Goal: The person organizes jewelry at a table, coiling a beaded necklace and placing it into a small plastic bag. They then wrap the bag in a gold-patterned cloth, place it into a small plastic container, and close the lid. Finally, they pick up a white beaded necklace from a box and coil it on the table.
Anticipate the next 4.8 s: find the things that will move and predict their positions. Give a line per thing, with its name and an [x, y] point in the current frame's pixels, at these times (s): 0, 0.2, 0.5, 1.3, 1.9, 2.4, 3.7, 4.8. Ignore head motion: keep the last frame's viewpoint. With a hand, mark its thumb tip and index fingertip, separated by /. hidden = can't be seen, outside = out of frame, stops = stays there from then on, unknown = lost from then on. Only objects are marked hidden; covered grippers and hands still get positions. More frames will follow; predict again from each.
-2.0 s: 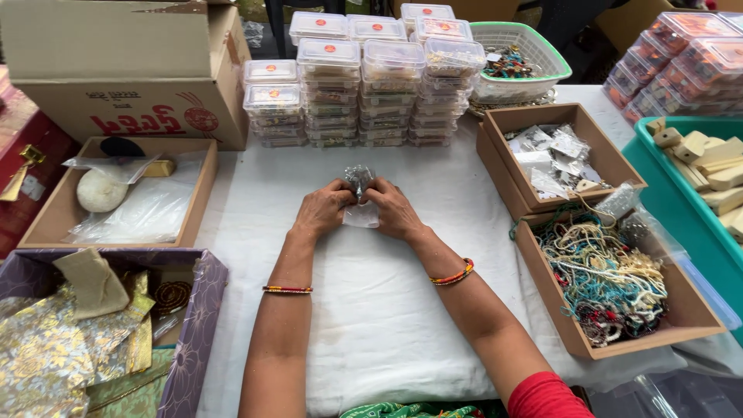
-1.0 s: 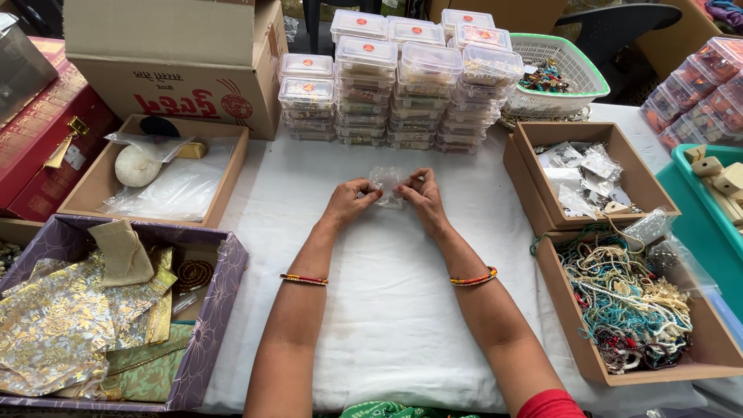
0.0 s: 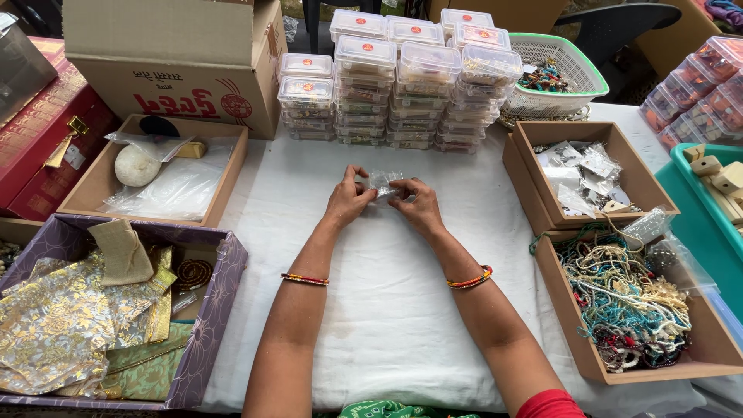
left hand: [376, 189]/[370, 184] [382, 196]/[383, 181] [379, 197]/[382, 185] [377, 207]/[378, 200] [380, 192]/[377, 189] [381, 192]/[376, 186] [384, 200]/[381, 192] [383, 191]/[377, 187]
right hand: [389, 203]/[389, 183] [390, 200]/[396, 178] [388, 199]/[392, 177] [389, 211]/[386, 200] [392, 194]/[391, 190] [390, 191]/[400, 185] [385, 194]/[384, 192] [391, 191]/[391, 179]

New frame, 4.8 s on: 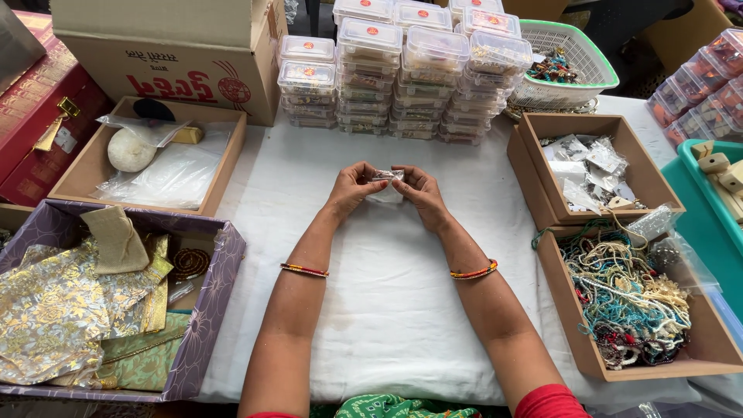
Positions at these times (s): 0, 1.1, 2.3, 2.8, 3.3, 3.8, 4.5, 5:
small clear plastic bag with beaded necklace: [385, 182] [390, 176] [394, 172] [389, 177] [388, 175] [387, 175] [435, 163] [416, 157]
gold-patterned cloth pouch: [60, 309] [60, 309] [60, 309] [60, 309] [60, 309] [31, 310] [382, 237] [350, 195]
left hand: [386, 183]/[381, 179] [388, 179]/[368, 147] [383, 178]/[383, 160] [319, 162]/[307, 151] [4, 285]/outside outside [394, 171]/[405, 175] [342, 159]/[358, 141]
right hand: [395, 183]/[395, 171] [406, 174]/[407, 156] [390, 183]/[393, 163] [385, 185]/[387, 165] [384, 185]/[385, 163] [382, 186]/[384, 164] [419, 168]/[429, 150] [411, 164]/[424, 144]

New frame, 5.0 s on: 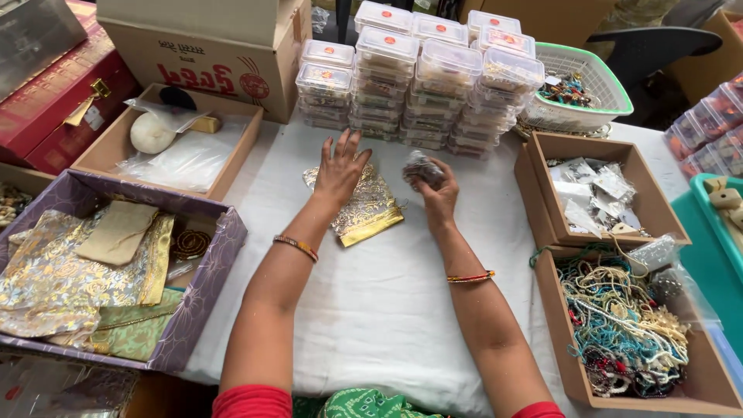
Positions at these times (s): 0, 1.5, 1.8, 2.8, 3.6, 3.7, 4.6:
small clear plastic bag with beaded necklace: [423, 170] [388, 194] hidden hidden hidden hidden hidden
gold-patterned cloth pouch: [354, 201] [337, 192] [335, 192] [351, 189] [354, 185] [351, 184] [347, 177]
left hand: [350, 165]/[367, 150] [382, 201]/[384, 178] [386, 196]/[387, 179] [332, 162]/[332, 153] [348, 166]/[343, 156] [343, 170]/[324, 156] [337, 180]/[340, 172]
right hand: [417, 176]/[432, 158] [386, 206]/[392, 195] [382, 212]/[383, 203] [357, 213]/[349, 189] [346, 205]/[342, 173] [342, 207]/[337, 175] [341, 230]/[345, 196]

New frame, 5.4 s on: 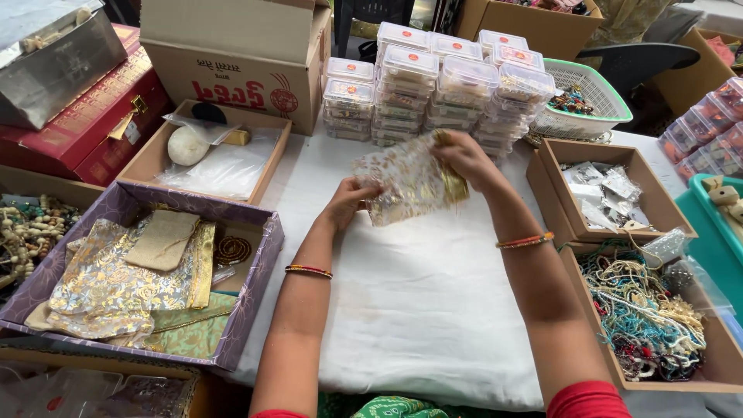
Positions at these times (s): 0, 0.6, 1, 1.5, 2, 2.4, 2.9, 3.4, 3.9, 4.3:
gold-patterned cloth pouch: [409, 180] [415, 205] [413, 209] [409, 214] [419, 213] [409, 209] [413, 206] [414, 216] [408, 206] [411, 206]
left hand: [381, 189]/[382, 183] [385, 210]/[382, 202] [387, 209]/[384, 201] [374, 212]/[382, 206] [405, 233]/[387, 223] [392, 221]/[390, 210] [390, 209]/[391, 209] [397, 222]/[406, 221] [406, 215]/[394, 168] [411, 208]/[400, 180]
right hand: [430, 147]/[435, 153] [438, 209]/[440, 199] [441, 206]/[440, 204] [421, 207]/[432, 184] [403, 230]/[406, 226] [420, 230]/[408, 213] [442, 214]/[440, 206] [422, 247]/[415, 244] [405, 186]/[403, 171] [417, 202]/[421, 178]

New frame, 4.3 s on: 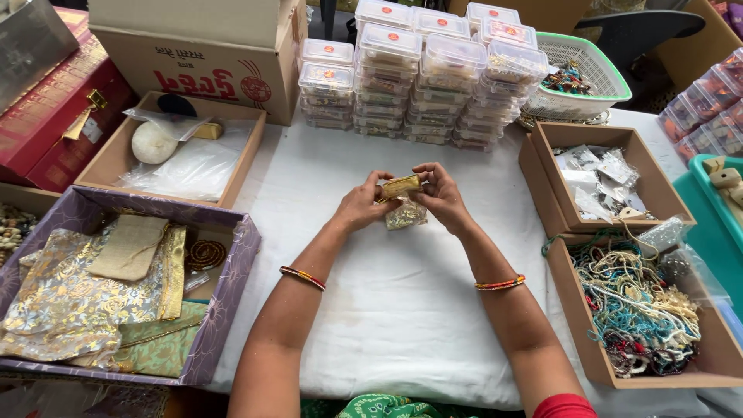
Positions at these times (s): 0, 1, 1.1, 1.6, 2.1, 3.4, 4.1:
left hand: [403, 205]/[390, 174] [394, 193]/[390, 193] [393, 189]/[388, 198] [391, 190]/[386, 197] [393, 192]/[387, 185] [387, 190]/[396, 184] [389, 197]/[397, 183]
right hand: [409, 197]/[413, 172] [410, 194]/[420, 176] [407, 198]/[415, 176] [408, 196]/[414, 185] [412, 200]/[416, 191] [411, 201]/[433, 161] [429, 179]/[420, 177]

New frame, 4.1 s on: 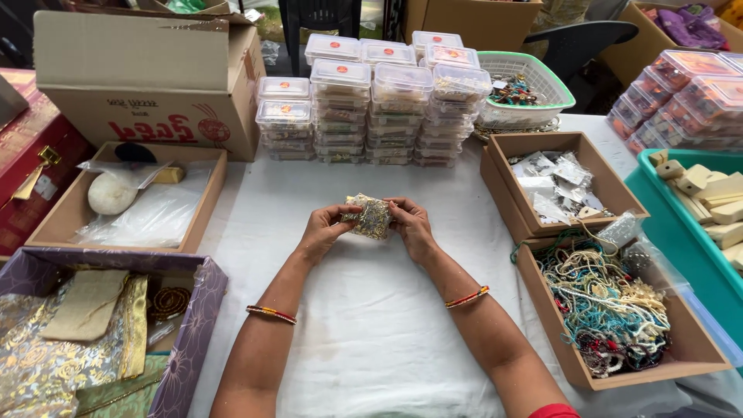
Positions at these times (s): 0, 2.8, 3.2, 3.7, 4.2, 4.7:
gold-patterned cloth pouch: [368, 216] [395, 199] [395, 202] [403, 203] [398, 203] [398, 199]
right hand: [391, 202]/[382, 200] [393, 210]/[394, 200] [395, 211]/[395, 204] [402, 213]/[402, 206] [400, 212]/[399, 203] [399, 210]/[397, 199]

